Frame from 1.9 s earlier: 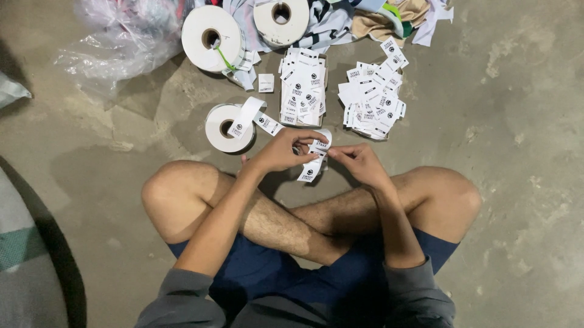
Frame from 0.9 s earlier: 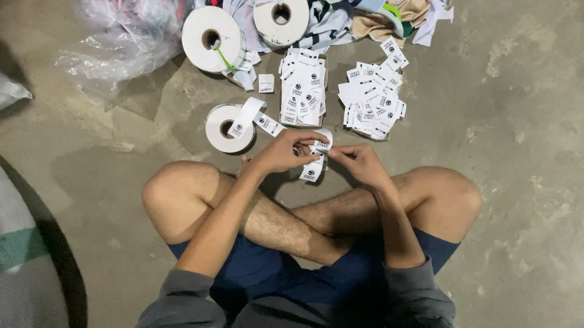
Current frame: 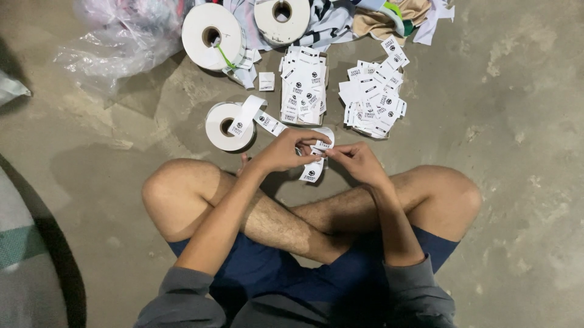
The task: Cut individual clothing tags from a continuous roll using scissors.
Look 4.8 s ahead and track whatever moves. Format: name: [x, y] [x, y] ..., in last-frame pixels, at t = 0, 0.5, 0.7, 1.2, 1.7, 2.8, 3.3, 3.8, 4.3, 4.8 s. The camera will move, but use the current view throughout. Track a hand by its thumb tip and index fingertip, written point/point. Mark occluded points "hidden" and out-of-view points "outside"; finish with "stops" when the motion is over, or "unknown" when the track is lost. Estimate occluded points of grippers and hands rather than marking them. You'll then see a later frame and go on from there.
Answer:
red-handled thread snips: [327, 151] [346, 138] [359, 132] [391, 103] [349, 56] [336, 137] [337, 138] [322, 143] [328, 148] [348, 144]
printed white tag strip: [318, 150] [311, 124] [307, 132] [296, 131] [284, 133] [312, 124] [324, 118] [304, 124] [311, 127] [317, 118]
white clothing tag: hidden [316, 145] [331, 133] [380, 109] hidden hidden hidden hidden hidden hidden
left hand: [320, 158]/[330, 140] [319, 143]/[319, 110] [310, 127]/[311, 106] [298, 142]/[287, 116] [428, 249]/[462, 273] [315, 108]/[309, 115] [323, 128]/[321, 112] [299, 101]/[274, 80] [310, 119]/[307, 101] [319, 127]/[317, 100]
right hand: [326, 150]/[320, 151] [319, 147]/[321, 142] [327, 135]/[331, 141] [379, 108]/[381, 103] [340, 60]/[334, 65] [321, 140]/[323, 150] [330, 132]/[334, 142] [308, 145]/[313, 154] [311, 149]/[314, 158] [348, 143]/[342, 141]

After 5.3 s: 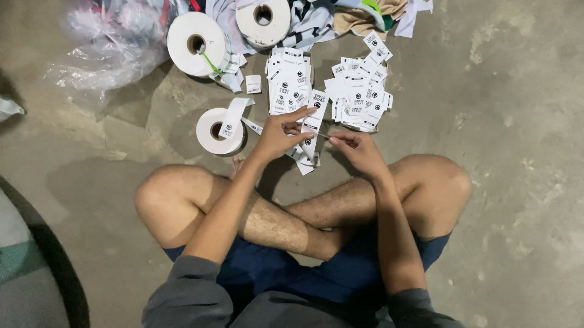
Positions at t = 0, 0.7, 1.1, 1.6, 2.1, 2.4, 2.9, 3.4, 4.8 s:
red-handled thread snips: [328, 138] [345, 128] [334, 139] [329, 141] [327, 142] [327, 143] [328, 145] [327, 145] [344, 136]
printed white tag strip: [312, 122] [317, 143] [312, 132] [315, 138] [316, 141] [317, 142] [317, 145] [317, 146] [313, 133]
left hand: [313, 139]/[313, 109] [318, 145]/[321, 130] [315, 141]/[316, 120] [313, 147]/[318, 130] [315, 150]/[321, 132] [314, 150]/[320, 132] [316, 153]/[322, 135] [316, 153]/[322, 136] [316, 130]/[312, 110]

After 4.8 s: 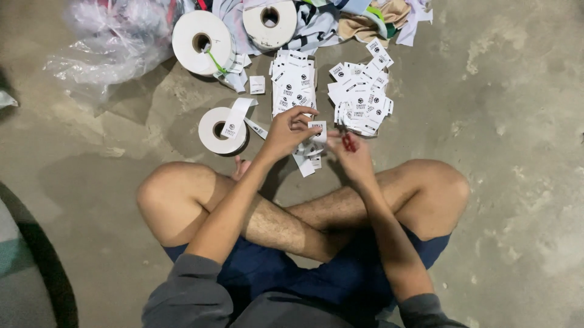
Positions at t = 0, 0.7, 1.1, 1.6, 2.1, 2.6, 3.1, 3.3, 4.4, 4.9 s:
red-handled thread snips: [347, 139] [362, 127] [369, 125] [354, 116] [332, 137] [328, 141] [327, 141] [326, 142] stops
printed white tag strip: [316, 135] [321, 138] [329, 143] [318, 126] [313, 132] [314, 137] [315, 139] [315, 139] [314, 142] [313, 148]
left hand: [320, 132]/[316, 113] [324, 153]/[330, 128] [328, 155]/[338, 137] [324, 139]/[327, 119] [320, 138]/[320, 121] [318, 144]/[322, 128] [317, 146]/[324, 131] [317, 147]/[323, 131] [319, 151]/[324, 134] [317, 152]/[325, 133]
right hand: [324, 143]/[324, 136] [344, 127]/[349, 138] [351, 123]/[356, 137] [358, 126]/[340, 123] [329, 143]/[327, 135] [328, 145]/[327, 144] [327, 142]/[324, 144] [327, 144]/[325, 145] [326, 148]/[323, 150] [322, 145]/[323, 149]

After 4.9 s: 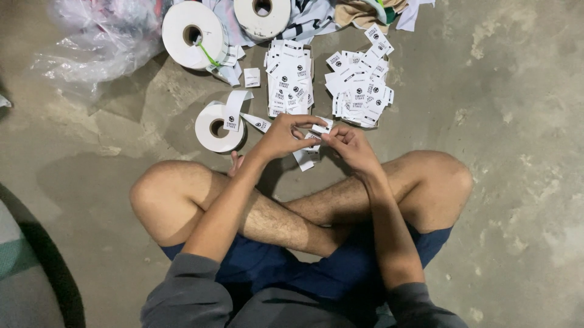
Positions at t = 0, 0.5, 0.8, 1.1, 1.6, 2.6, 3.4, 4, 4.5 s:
red-handled thread snips: [322, 137] [357, 115] [374, 90] [376, 91] [345, 124] [372, 114] [403, 116] [382, 118] [381, 113]
small white tag roll: [219, 128] [219, 128] [219, 128] [219, 128] [219, 128] [217, 132] [215, 131] [216, 139] [216, 139]
printed white tag strip: [311, 140] [311, 147] [303, 137] [304, 133] [307, 135] [296, 117] [325, 123] [319, 142] [326, 144]
white clothing tag: [322, 126] [335, 128] [355, 102] [361, 101] hidden hidden hidden hidden hidden
left hand: [315, 145]/[323, 124] [321, 150]/[334, 131] [310, 137]/[317, 113] [312, 133]/[312, 112] [319, 139]/[319, 118] [251, 128]/[222, 117] [226, 148]/[222, 112] [278, 132]/[279, 103] [326, 158]/[322, 144]
right hand: [321, 136]/[321, 141] [339, 118]/[345, 132] [360, 97]/[362, 105] [369, 97]/[368, 101] [318, 134]/[340, 140] [343, 116]/[360, 129] [395, 122]/[391, 116] [368, 135]/[374, 136] [351, 117]/[371, 127]

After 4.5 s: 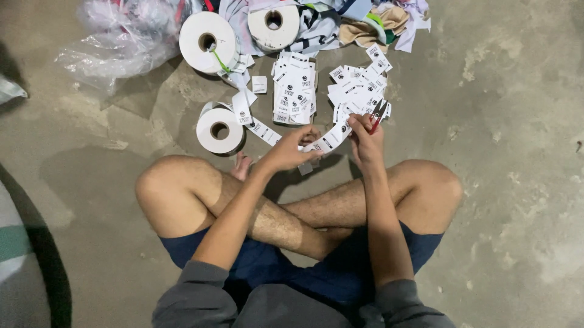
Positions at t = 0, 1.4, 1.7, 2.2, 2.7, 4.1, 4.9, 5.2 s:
red-handled thread snips: [377, 117] [336, 146] [333, 148] [333, 150] [334, 151] [375, 126] [347, 144] [364, 136]
white clothing tag: hidden hidden hidden hidden hidden [349, 132] [360, 114] hidden
left hand: [323, 155]/[320, 142] [323, 149]/[326, 129] [326, 152]/[332, 132] [329, 155]/[336, 135] [329, 157]/[336, 137] [328, 156]/[336, 134] [326, 142]/[322, 120] [322, 159]/[323, 155]
right hand: [349, 119]/[367, 130] [340, 148]/[336, 146] [336, 148]/[332, 145] [335, 149]/[330, 147] [334, 150]/[329, 149] [357, 128]/[360, 136] [326, 148]/[329, 147] [345, 136]/[347, 141]

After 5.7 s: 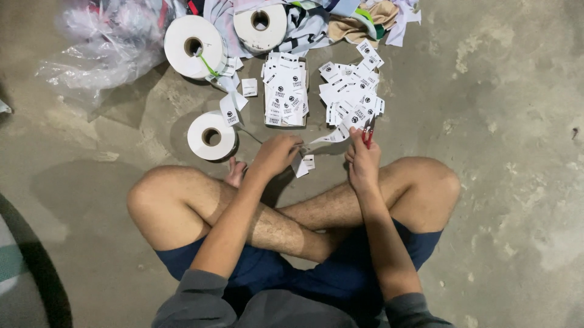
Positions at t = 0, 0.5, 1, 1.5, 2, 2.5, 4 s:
red-handled thread snips: [369, 131] [344, 140] [361, 138] [362, 137] [372, 143] [323, 148] [359, 134]
printed white tag strip: [327, 138] [313, 130] [324, 141] [320, 144] [300, 164] [289, 156] [321, 138]
left hand: [298, 152]/[302, 144] [309, 141]/[312, 136] [317, 163]/[324, 162] [314, 158]/[313, 155] [303, 134]/[302, 133] [289, 115]/[290, 119] [310, 134]/[317, 127]
right hand: [353, 128]/[354, 139] [317, 136]/[329, 150] [322, 133]/[341, 142] [342, 140]/[355, 142] [366, 125]/[356, 130] [301, 167]/[319, 157] [329, 135]/[347, 144]

